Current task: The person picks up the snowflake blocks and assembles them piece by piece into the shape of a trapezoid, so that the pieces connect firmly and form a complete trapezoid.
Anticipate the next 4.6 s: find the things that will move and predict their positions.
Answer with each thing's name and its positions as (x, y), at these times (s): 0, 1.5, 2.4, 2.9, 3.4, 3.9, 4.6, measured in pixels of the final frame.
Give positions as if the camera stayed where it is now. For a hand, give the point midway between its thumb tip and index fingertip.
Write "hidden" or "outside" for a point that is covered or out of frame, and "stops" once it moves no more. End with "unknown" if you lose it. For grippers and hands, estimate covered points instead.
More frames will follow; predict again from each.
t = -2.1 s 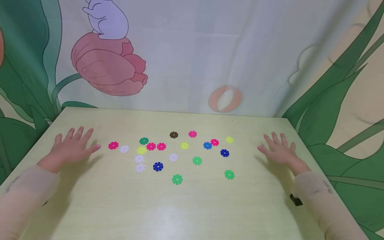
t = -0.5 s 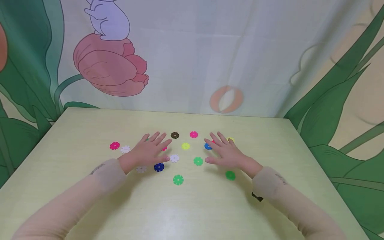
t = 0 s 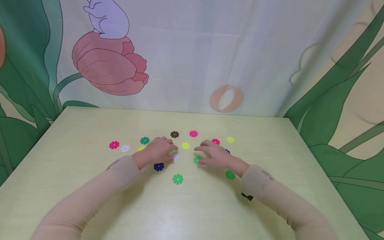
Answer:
white snowflake block: (175, 157) (176, 155) (183, 153) (184, 155) (184, 158) hidden hidden
green snowflake block: (197, 160) (199, 157) (193, 153) (193, 155) (190, 158) (187, 159) (166, 159)
left hand: (177, 153) (178, 151) (183, 152) (184, 154) (184, 155) (188, 157) (169, 158)
right hand: (196, 154) (197, 152) (193, 149) (192, 150) (191, 153) (189, 150) (180, 168)

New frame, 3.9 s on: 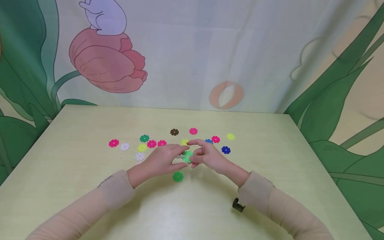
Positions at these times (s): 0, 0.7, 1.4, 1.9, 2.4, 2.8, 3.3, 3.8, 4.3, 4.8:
white snowflake block: hidden hidden (152, 161) (163, 162) (169, 161) (172, 161) (174, 158) hidden hidden hidden
green snowflake block: (187, 157) (166, 157) (160, 160) (170, 162) (175, 161) (179, 161) (181, 158) (175, 157) stops
green snowflake block: (178, 177) (178, 177) (183, 173) (183, 161) (185, 159) (186, 160) (188, 156) (183, 156) stops
left hand: (188, 155) (169, 156) (163, 158) (172, 161) (178, 162) (181, 162) (187, 157) stops
right hand: (189, 148) (180, 166) (183, 169) (184, 157) (186, 157) (187, 158) (188, 155) (212, 145) (222, 146) (220, 148)

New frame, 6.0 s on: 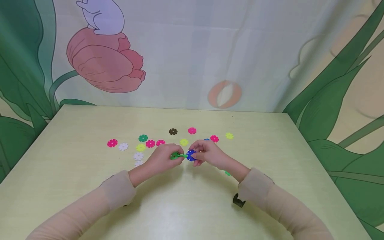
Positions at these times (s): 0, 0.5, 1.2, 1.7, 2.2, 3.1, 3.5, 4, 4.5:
green snowflake block: (182, 156) (183, 156) (182, 156) (175, 155) (173, 156) (174, 158) (176, 157) stops
dark blue snowflake block: (191, 155) (190, 156) (189, 155) (181, 154) (180, 155) (181, 158) (182, 157) (185, 157) (185, 158)
yellow snowflake block: (229, 135) (229, 135) (229, 135) (229, 135) (229, 135) (226, 143) (216, 142) (201, 151) (194, 155)
right hand: (191, 151) (190, 151) (190, 146) (218, 135) (228, 132) (223, 140) (212, 140) (199, 148) (193, 152)

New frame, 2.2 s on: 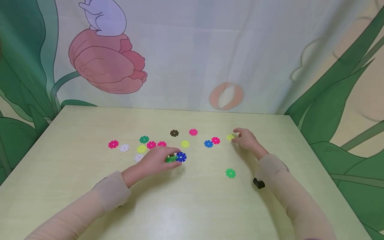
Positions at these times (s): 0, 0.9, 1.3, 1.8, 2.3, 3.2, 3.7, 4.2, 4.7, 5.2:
green snowflake block: (169, 159) (170, 161) (171, 160) (173, 161) (174, 162) (173, 159) (169, 163) (165, 168) hidden hidden
green snowflake block: (174, 158) (175, 160) (177, 159) (179, 160) (179, 161) (179, 158) (178, 165) (172, 165) (168, 162) (167, 160)
yellow snowflake block: (231, 138) (228, 145) (217, 144) (202, 153) (196, 157) (194, 153) (192, 156) (186, 156) (181, 151) (180, 149)
right hand: (229, 134) (225, 142) (214, 142) (200, 150) (194, 154) (193, 151) (191, 153) (199, 152) (220, 159) (227, 170)

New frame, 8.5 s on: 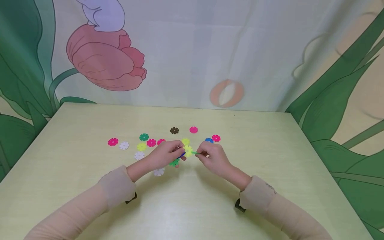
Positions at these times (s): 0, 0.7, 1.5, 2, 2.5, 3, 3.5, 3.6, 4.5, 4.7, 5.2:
white snowflake block: (159, 171) (159, 172) (174, 188) (166, 189) (161, 188) stops
green snowflake block: (167, 167) (172, 173) (177, 181) (169, 181) (164, 180) stops
green snowflake block: (175, 162) (175, 163) (180, 172) (173, 173) (167, 172) stops
dark blue snowflake block: (182, 155) (183, 156) (183, 166) (176, 165) (170, 164) stops
yellow snowflake block: (188, 151) (189, 153) (186, 158) (179, 157) (173, 156) stops
green snowflake block: (196, 153) (194, 155) (193, 153) (188, 153) (182, 150) stops
pink snowflake block: (216, 138) (216, 138) (216, 138) (216, 138) (216, 138) (217, 140) (219, 141) (219, 141) (221, 143) (221, 144) (216, 143)
left hand: (185, 151) (186, 152) (195, 153) (189, 154) (183, 151) stops
right hand: (196, 153) (197, 154) (194, 151) (198, 145) (208, 137) (212, 141) (215, 140) (215, 141) (218, 141) (218, 142) (212, 141)

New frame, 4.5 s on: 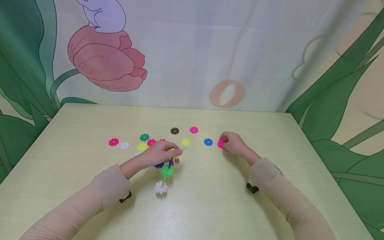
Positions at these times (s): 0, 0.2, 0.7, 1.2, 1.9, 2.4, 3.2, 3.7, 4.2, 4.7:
white snowflake block: (161, 187) (161, 188) (160, 187) (160, 186) (162, 187) (164, 187) (156, 179) (157, 183) (157, 182) (160, 182)
green snowflake block: (182, 149) (182, 149) (183, 151) (185, 150) (187, 151) (186, 150) (188, 156) stops
pink snowflake block: (221, 143) (221, 144) (216, 143) (207, 144) (199, 150) (197, 150) (196, 152) stops
left hand: (183, 151) (183, 151) (184, 151) (185, 152) (187, 153) (187, 152) (189, 156) stops
right hand: (218, 141) (218, 142) (212, 141) (205, 142) (197, 147) (195, 147) (193, 150) stops

